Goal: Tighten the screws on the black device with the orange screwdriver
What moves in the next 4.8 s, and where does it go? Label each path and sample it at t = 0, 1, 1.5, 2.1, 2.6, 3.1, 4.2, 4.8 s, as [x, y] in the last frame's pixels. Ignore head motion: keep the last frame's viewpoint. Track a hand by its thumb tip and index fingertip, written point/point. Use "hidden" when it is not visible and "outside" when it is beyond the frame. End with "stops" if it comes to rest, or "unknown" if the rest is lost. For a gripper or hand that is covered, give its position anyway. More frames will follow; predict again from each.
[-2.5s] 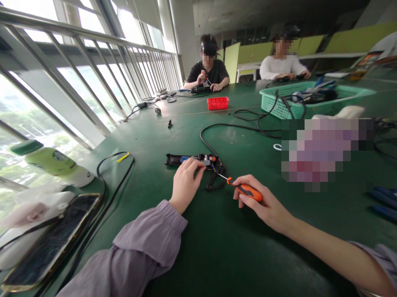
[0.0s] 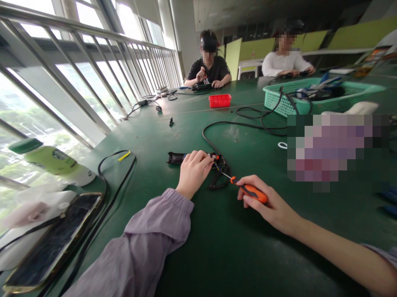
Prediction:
orange and black screwdriver: [243, 186] [250, 184] [251, 147] [236, 135] [232, 139] [224, 141] [240, 173] [237, 179]
left hand: [213, 162]/[212, 163] [211, 165]/[215, 160] [209, 165]/[205, 150] [213, 165]/[206, 155] [213, 165]/[206, 155] [213, 165]/[206, 156] [203, 166]/[205, 153] [206, 168]/[207, 154]
right hand: [244, 197]/[239, 189] [252, 191]/[247, 186] [256, 138]/[249, 142] [237, 120]/[240, 133] [234, 124]/[235, 135] [217, 131]/[226, 142] [251, 176]/[248, 172] [243, 189]/[246, 175]

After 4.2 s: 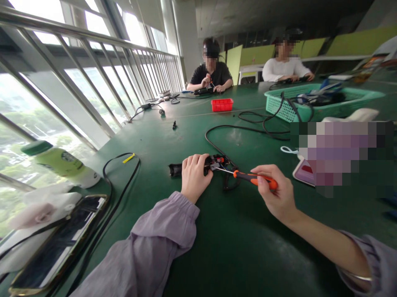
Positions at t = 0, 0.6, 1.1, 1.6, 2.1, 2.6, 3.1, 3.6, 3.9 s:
orange and black screwdriver: [246, 177] [243, 182] [244, 182] [245, 185] [247, 188] [246, 185] [244, 188] stops
left hand: [208, 169]/[209, 157] [211, 171]/[211, 157] [213, 170]/[212, 158] stops
right hand: [257, 180]/[253, 176] [249, 192]/[252, 178] [250, 194]/[252, 181] [250, 196]/[249, 183] [259, 203]/[255, 184] [258, 201]/[257, 186] [256, 202]/[254, 187] [254, 203]/[251, 190] [251, 204]/[250, 192]

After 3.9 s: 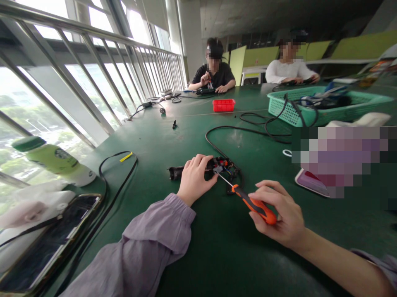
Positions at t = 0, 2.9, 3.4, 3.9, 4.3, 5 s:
orange and black screwdriver: [244, 196] [240, 162] [240, 163] [243, 160] [247, 177] [251, 191]
right hand: [251, 211]/[250, 199] [240, 155]/[240, 163] [240, 154]/[240, 161] [250, 163]/[249, 152] [254, 188]/[258, 171] [258, 197]/[258, 190]

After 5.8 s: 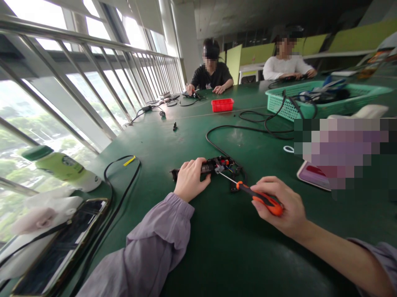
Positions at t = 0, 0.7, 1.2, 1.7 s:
right hand: [254, 198]/[255, 190] [254, 197]/[256, 185] [255, 196]/[258, 183] [256, 196]/[256, 186]

